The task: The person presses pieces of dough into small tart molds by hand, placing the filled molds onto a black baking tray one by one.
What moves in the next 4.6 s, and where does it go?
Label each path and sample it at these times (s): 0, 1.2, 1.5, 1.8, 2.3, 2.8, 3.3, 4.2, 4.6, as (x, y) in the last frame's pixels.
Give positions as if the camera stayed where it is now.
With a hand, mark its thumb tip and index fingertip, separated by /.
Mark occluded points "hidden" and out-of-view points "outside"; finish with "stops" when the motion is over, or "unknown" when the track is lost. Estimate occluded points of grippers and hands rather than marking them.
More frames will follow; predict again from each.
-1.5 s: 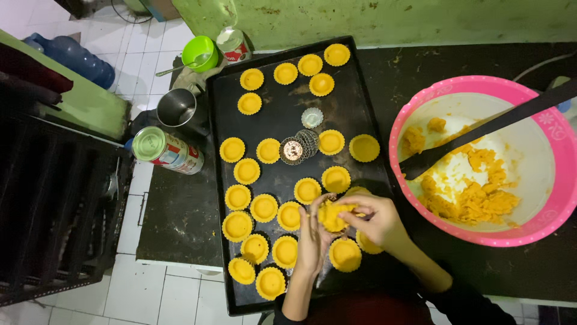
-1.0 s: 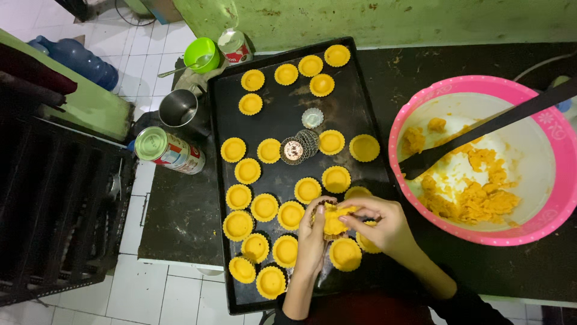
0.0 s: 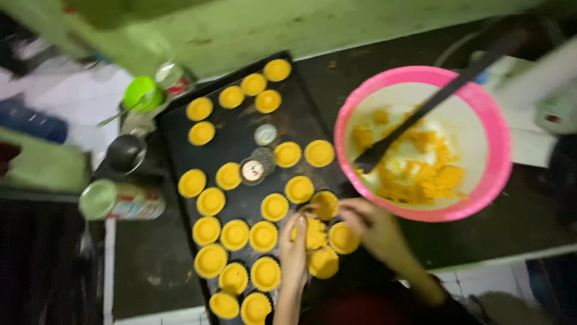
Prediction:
fluted tart mold lined with yellow dough: (311, 233) (309, 223) (313, 224) (307, 222) (294, 215) (290, 207) (215, 281) (222, 274) (255, 254)
left hand: (302, 218)/(311, 221) (298, 224)/(294, 214) (304, 248)/(287, 228) (309, 265)/(285, 238) (296, 266)/(273, 240) (259, 289)/(257, 252) (202, 293)/(209, 291) (207, 276)/(204, 264) (238, 257)/(237, 245)
right hand: (343, 215)/(337, 206) (308, 220)/(309, 211) (320, 212)/(319, 206) (312, 203)/(311, 197) (302, 194)/(302, 187) (283, 208)/(274, 191) (226, 278)/(220, 260) (228, 262)/(234, 259) (250, 245)/(256, 237)

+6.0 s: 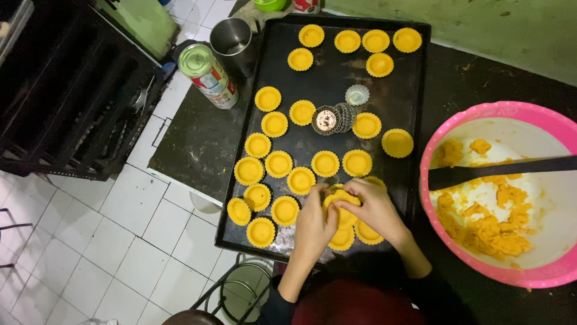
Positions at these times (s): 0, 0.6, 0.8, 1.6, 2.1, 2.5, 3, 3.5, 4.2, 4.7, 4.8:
fluted tart mold lined with yellow dough: (341, 207) (346, 208) (351, 210) (351, 203) (351, 223) (355, 243) (352, 211) (353, 207) (350, 221) (348, 207) (347, 209)
left hand: (333, 205)/(328, 187) (335, 209)/(328, 180) (344, 207)/(340, 179) (347, 195)/(351, 191) (357, 218)/(364, 216) (356, 244)/(360, 241) (348, 187)/(352, 195) (337, 182)/(353, 187) (349, 192)/(362, 201) (333, 183)/(343, 195) (335, 185)/(343, 202)
right hand: (336, 200)/(344, 195) (346, 198)/(350, 192) (348, 199)/(353, 197) (350, 210)/(354, 179) (366, 205)/(355, 200) (359, 228)/(348, 211) (489, 193)/(468, 199) (348, 216)/(360, 185) (362, 202)/(357, 201) (346, 214)/(354, 194) (351, 213)/(354, 197)

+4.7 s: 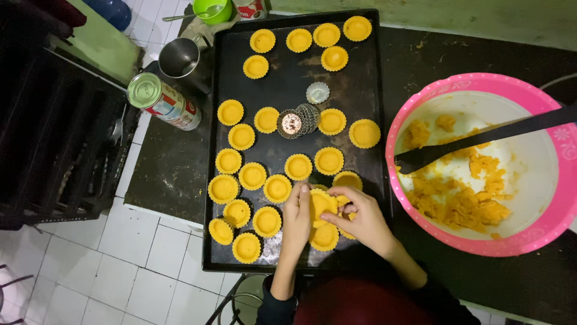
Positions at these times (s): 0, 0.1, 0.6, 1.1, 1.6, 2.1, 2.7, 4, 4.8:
fluted tart mold lined with yellow dough: (322, 207) (322, 209) (325, 216) (325, 217) (334, 230) (328, 206) (335, 204) (338, 211) (337, 208)
left hand: (302, 186)/(315, 195) (304, 188)/(315, 203) (307, 190)/(329, 191) (315, 191)/(326, 198) (327, 204)/(344, 205) (310, 195)/(331, 187) (336, 201)/(332, 181) (326, 205)/(331, 195) (327, 206)/(328, 189)
right hand: (322, 214)/(328, 192) (327, 212)/(327, 195) (340, 191)/(333, 192) (327, 219)/(326, 199) (382, 195)/(378, 190) (425, 179)/(436, 163) (335, 196)/(339, 191) (334, 201)/(338, 194) (338, 197)/(341, 192)

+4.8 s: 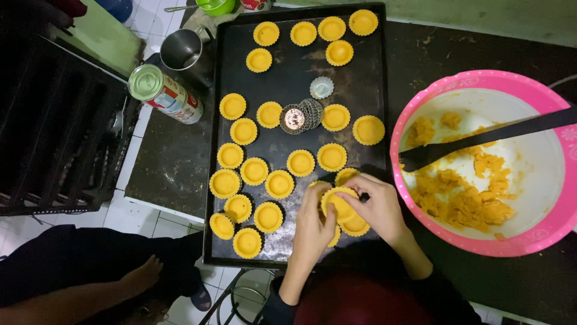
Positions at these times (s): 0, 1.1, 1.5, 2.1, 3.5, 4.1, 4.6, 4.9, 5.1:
fluted tart mold lined with yellow dough: (340, 205) (330, 212) (332, 212) (325, 223) (326, 214) (317, 219) (315, 210) (319, 220) (325, 220)
left hand: (330, 203)/(331, 185) (323, 211)/(311, 174) (333, 210)/(322, 177) (332, 213)/(339, 202) (313, 194)/(328, 192) (305, 197)/(321, 199) (295, 193)/(307, 195) (306, 199)/(319, 206) (309, 199)/(330, 200)
right hand: (341, 193)/(344, 189) (327, 199)/(329, 195) (331, 200)/(328, 192) (340, 210)/(332, 201) (382, 196)/(379, 183) (332, 201)/(328, 200) (323, 210)/(319, 194) (328, 212)/(326, 209) (347, 190)/(342, 204)

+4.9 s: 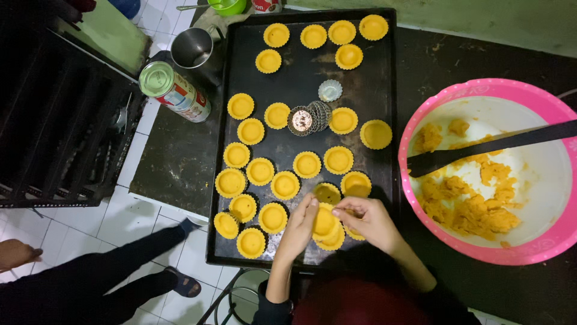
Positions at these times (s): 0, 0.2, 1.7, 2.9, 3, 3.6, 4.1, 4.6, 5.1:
fluted tart mold lined with yellow dough: (325, 222) (330, 223) (315, 213) (282, 153) stops
fluted metal tart mold: (302, 120) (302, 120) (302, 120) (300, 121) (300, 122) (303, 151) (296, 198) (293, 199) (285, 214)
lump of yellow dough: hidden hidden hidden hidden hidden hidden (436, 210) (435, 208) (446, 200)
left hand: (313, 201)/(326, 208) (317, 200)/(338, 203) (320, 213)/(320, 197) (290, 113)/(291, 110) (290, 114)/(289, 112) (297, 141)/(297, 144) (295, 192)/(285, 182) (295, 195)/(292, 179) (285, 208)/(288, 196)
right hand: (335, 215)/(333, 211) (354, 194)/(348, 207) (455, 207)/(449, 193) (432, 210)/(437, 217) (431, 212)/(429, 196) (432, 214)/(417, 194) (445, 219)/(426, 205) (437, 215)/(425, 212) (443, 203)/(423, 187)

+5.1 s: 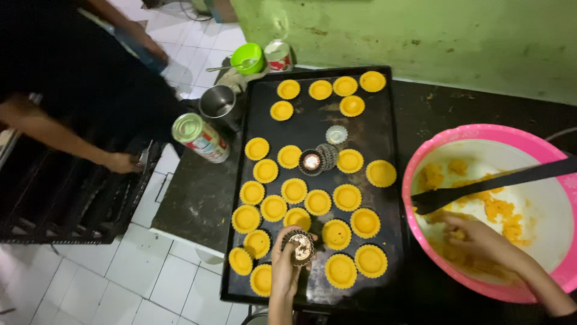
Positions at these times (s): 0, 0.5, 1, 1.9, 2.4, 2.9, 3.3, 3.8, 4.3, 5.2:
fluted metal tart mold: (298, 247) (280, 255) (300, 251) (291, 236) (286, 227) (295, 230) (290, 235) (297, 227) (302, 227) (307, 230)
lump of yellow dough: (453, 236) (455, 241) (446, 235) (348, 230) (287, 228) (295, 228) (290, 233) (299, 223) (303, 223) (308, 228)
left hand: (298, 242)/(301, 231) (280, 249)/(285, 236) (299, 239)/(308, 233) (277, 224)/(290, 218) (282, 219)/(289, 211) (273, 216)/(297, 209) (280, 221)/(292, 207) (305, 225)/(289, 212) (302, 228)/(296, 209) (295, 224)/(297, 216)
right hand: (451, 239)/(430, 223) (439, 245)/(436, 239) (442, 220)/(439, 205) (288, 245)/(275, 225) (313, 227)/(298, 215) (324, 213)/(311, 203) (282, 234)/(292, 220) (305, 215)/(305, 221) (309, 219)/(311, 222) (302, 227)/(312, 227)

